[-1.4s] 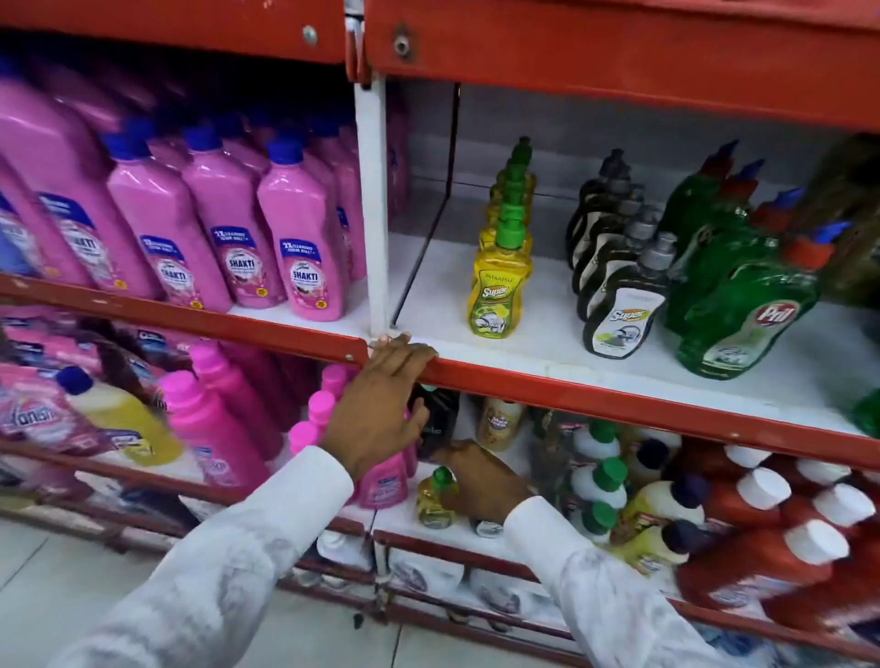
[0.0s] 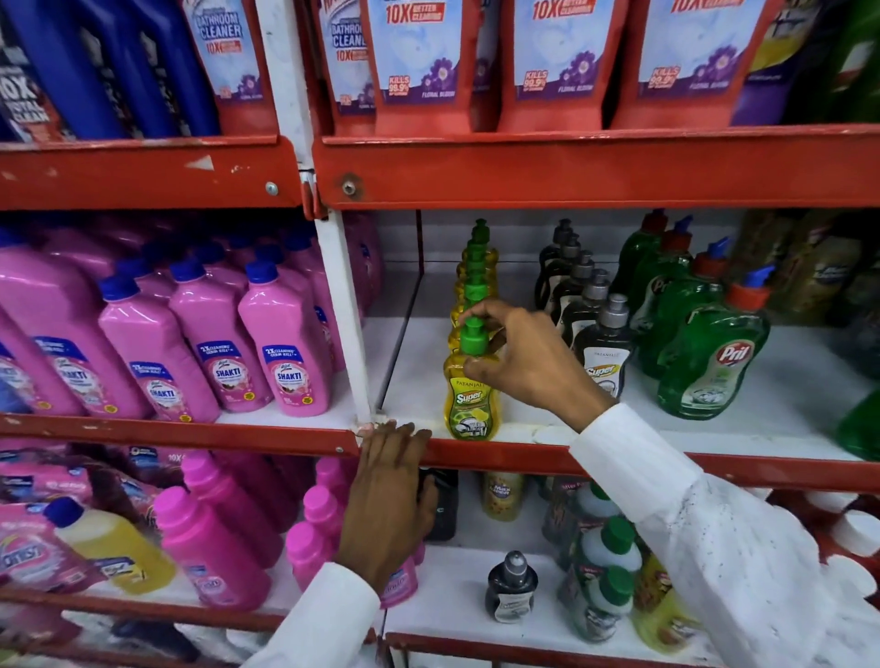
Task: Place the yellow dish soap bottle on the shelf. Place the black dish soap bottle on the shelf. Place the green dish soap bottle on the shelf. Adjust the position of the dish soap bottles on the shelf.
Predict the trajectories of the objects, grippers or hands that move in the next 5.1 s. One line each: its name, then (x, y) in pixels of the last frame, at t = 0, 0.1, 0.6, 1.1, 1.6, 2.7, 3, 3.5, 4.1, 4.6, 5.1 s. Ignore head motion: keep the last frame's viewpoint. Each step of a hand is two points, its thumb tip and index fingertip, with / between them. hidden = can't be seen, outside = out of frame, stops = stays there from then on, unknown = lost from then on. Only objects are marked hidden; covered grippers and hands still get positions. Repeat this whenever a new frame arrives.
black dish soap bottle with grey cap: (512, 590) (512, 590) (512, 590) (519, 574) (641, 404) (605, 397) stops
green Pril dish soap bottle: (863, 424) (863, 424) (863, 424) (863, 424) (863, 424) (863, 424) outside (876, 401) (741, 397) (721, 394) (744, 399)
left hand: (425, 488)/(425, 439) (450, 509)/(446, 459) (460, 506)/(432, 437) (455, 516)/(432, 435) (448, 525)/(429, 437) (591, 517)/(571, 453) (590, 508)/(569, 450) (596, 508)/(571, 451) (666, 507)/(652, 468) (704, 439)/(675, 407) (691, 444)/(682, 416)
right hand: (461, 374)/(461, 325) (489, 406)/(489, 343) (499, 567)/(493, 533) (518, 567)/(510, 533) (620, 381)/(628, 326) (792, 450)/(866, 440) (850, 421)/outside (798, 410)/(873, 408) (707, 428)/(762, 394) (739, 445)/(733, 417) (803, 451)/(817, 432)

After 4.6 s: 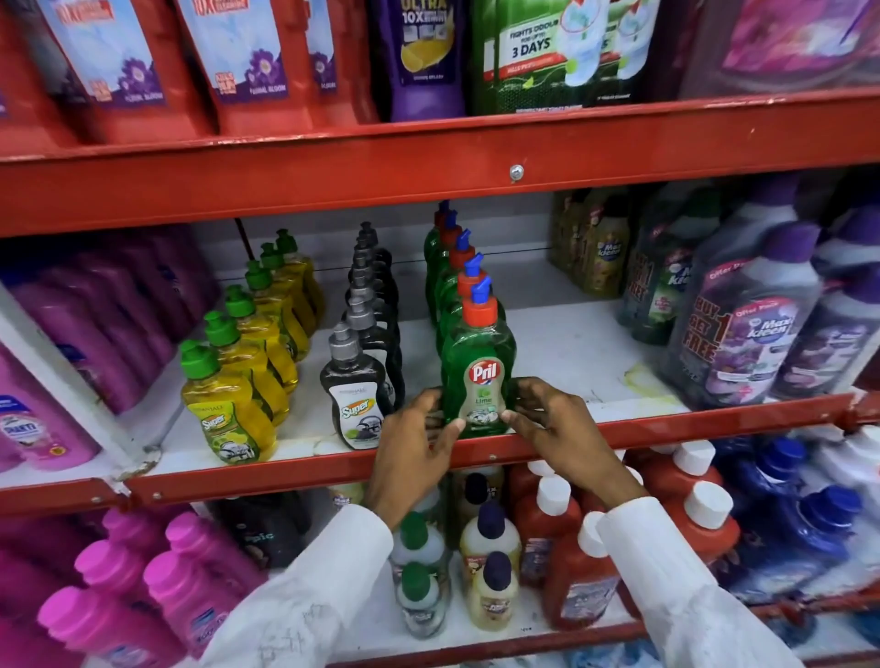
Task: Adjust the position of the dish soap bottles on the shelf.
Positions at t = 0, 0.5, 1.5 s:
left hand: (466, 417)/(449, 389) (430, 427)/(423, 400) (365, 434)/(352, 399)
right hand: (504, 415)/(502, 388) (532, 413)/(540, 392) (388, 426)/(398, 401)

